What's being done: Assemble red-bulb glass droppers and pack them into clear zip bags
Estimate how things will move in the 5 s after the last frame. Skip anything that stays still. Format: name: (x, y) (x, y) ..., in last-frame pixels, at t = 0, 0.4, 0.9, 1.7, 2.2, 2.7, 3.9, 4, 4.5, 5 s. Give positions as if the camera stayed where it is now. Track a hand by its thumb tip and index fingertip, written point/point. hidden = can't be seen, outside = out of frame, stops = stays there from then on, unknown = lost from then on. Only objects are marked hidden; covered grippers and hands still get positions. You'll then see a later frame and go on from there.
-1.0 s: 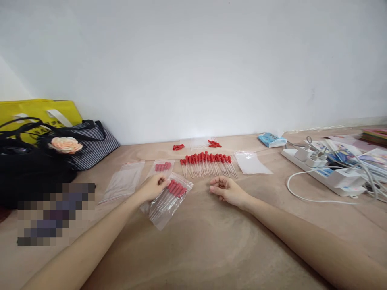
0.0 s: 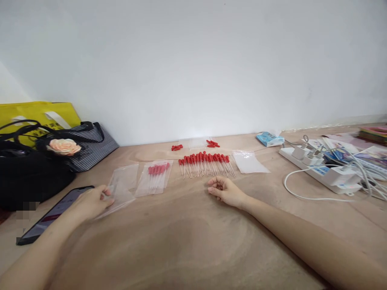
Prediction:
clear zip bag: (116, 198) (169, 212) (189, 207) (195, 202) (202, 199) stops
red-bulb glass dropper: hidden hidden hidden hidden (229, 164) (232, 165) (208, 188) (204, 192) (198, 199) (198, 199)
left hand: (114, 198)/(108, 196) (159, 220)/(161, 213) (189, 226)/(199, 198) (195, 216)/(200, 190) (188, 213)/(194, 195) (187, 213)/(194, 197) (188, 212)/(192, 192) (188, 212)/(192, 192) (187, 212)/(192, 194) (187, 213)/(192, 196)
right hand: (207, 190)/(209, 187) (208, 190)/(210, 187) (210, 207)/(206, 205) (219, 217)/(202, 197) (221, 184)/(223, 189) (228, 159)/(229, 161) (219, 181)/(224, 178) (215, 185)/(218, 183) (226, 169)/(225, 170) (223, 155)/(223, 157)

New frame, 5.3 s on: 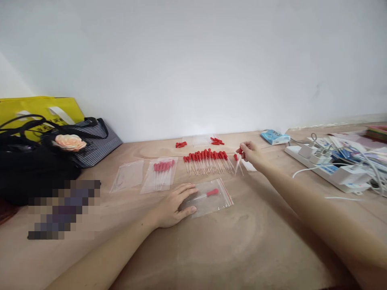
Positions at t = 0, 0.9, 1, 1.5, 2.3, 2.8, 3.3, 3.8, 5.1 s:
red-bulb glass dropper: (238, 162) (208, 193) stops
red-bulb glass dropper: (238, 164) (238, 164) (238, 164) (238, 164) (238, 167) (215, 183) (206, 191) stops
red-bulb glass dropper: hidden hidden hidden hidden hidden hidden (228, 162) (228, 162) (216, 181)
left hand: (195, 208)/(199, 191) (196, 207)/(199, 187) (196, 207)/(199, 187) (195, 208)/(198, 187) (195, 208)/(198, 188) (195, 208)/(199, 188) (195, 207)/(199, 187) (195, 207)/(199, 188) (195, 207)/(198, 183)
right hand: (241, 146)/(240, 148) (216, 186)/(217, 187) (215, 184)/(217, 184) (231, 167)/(228, 167) (241, 160)/(244, 154) (224, 176)/(229, 175) (214, 182)/(215, 182) (223, 170)/(224, 173) (221, 176)/(224, 174)

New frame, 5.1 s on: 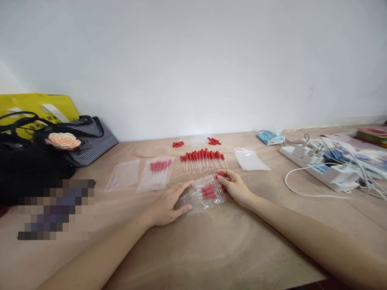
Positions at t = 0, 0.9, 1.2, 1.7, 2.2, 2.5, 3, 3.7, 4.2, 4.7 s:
red-bulb glass dropper: (212, 180) (199, 187) (199, 187) (199, 187) (199, 187) (199, 187) (199, 187) hidden hidden hidden
red-bulb glass dropper: (224, 162) (224, 162) (224, 162) (229, 158) (230, 178) (228, 182) (215, 190) (205, 201) (205, 205) hidden
left hand: (190, 206)/(193, 183) (190, 206)/(194, 186) (190, 207)/(199, 190) (190, 208)/(202, 202) (190, 206)/(201, 200) (190, 207)/(202, 199) (191, 209)/(198, 187) (192, 215)/(196, 187) (192, 215)/(197, 187) (197, 194)/(195, 178)
right hand: (216, 176)/(219, 173) (211, 178)/(211, 181) (225, 159)/(225, 159) (227, 156)/(228, 147) (229, 173)/(232, 165) (227, 179)/(232, 174) (224, 182)/(225, 181) (218, 201)/(220, 198) (215, 208)/(220, 206) (215, 195)/(216, 188)

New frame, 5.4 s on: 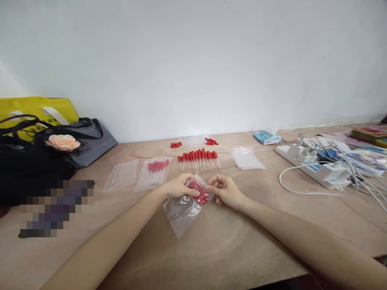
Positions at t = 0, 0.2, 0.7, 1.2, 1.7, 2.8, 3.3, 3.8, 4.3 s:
clear zip bag: (187, 205) (163, 187) (145, 182) stops
clear zip bag: (122, 175) (122, 175) (121, 172) (117, 153) (198, 199) (197, 197) (202, 192) (203, 194) (201, 196)
left hand: (202, 196)/(199, 185) (171, 176)/(165, 169) (138, 165)/(128, 166) (125, 153)/(111, 146) (195, 194)/(199, 183) (191, 212)/(197, 195) (190, 205)/(195, 189) stops
right hand: (204, 186)/(209, 186) (208, 182)/(212, 184) (208, 185)/(212, 186) (208, 187)/(211, 188) (212, 184)/(214, 189) (222, 216)/(209, 206) (228, 209)/(215, 199) (217, 159)/(219, 161) (214, 154)/(218, 157)

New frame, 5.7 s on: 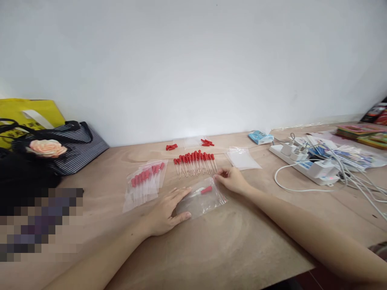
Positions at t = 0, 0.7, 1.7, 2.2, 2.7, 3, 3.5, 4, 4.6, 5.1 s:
red-bulb glass dropper: (215, 163) (216, 160) (212, 189) (202, 195) (198, 193) stops
red-bulb glass dropper: hidden hidden hidden (212, 163) (212, 163) (211, 163) (225, 168) (217, 183) (202, 196) (200, 194)
left hand: (190, 214)/(192, 190) (189, 217)/(198, 203) (190, 215)/(196, 196) (190, 215)/(196, 193) (189, 215)/(197, 199) (189, 216)/(197, 200) (189, 215)/(197, 199) (189, 215)/(197, 199) (189, 214)/(199, 201) (188, 214)/(197, 202)
right hand: (217, 177)/(215, 179) (211, 157)/(213, 158) (218, 190)/(220, 187) (211, 192)/(207, 188) (218, 163)/(217, 163) (210, 157)/(210, 159) (225, 157)/(226, 153) (224, 173)/(227, 171) (211, 191)/(215, 192) (211, 160)/(212, 161)

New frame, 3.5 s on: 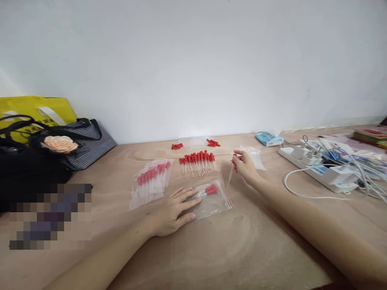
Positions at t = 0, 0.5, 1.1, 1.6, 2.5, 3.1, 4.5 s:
red-bulb glass dropper: (232, 169) (224, 185) (208, 197) stops
red-bulb glass dropper: hidden hidden (215, 164) (215, 164) (235, 180) (212, 193) (208, 199)
right hand: (232, 157)/(233, 153) (231, 175)/(234, 172) (217, 192)/(221, 193) (218, 161)/(218, 161) (245, 165)/(244, 169) (224, 196)/(222, 194) unknown

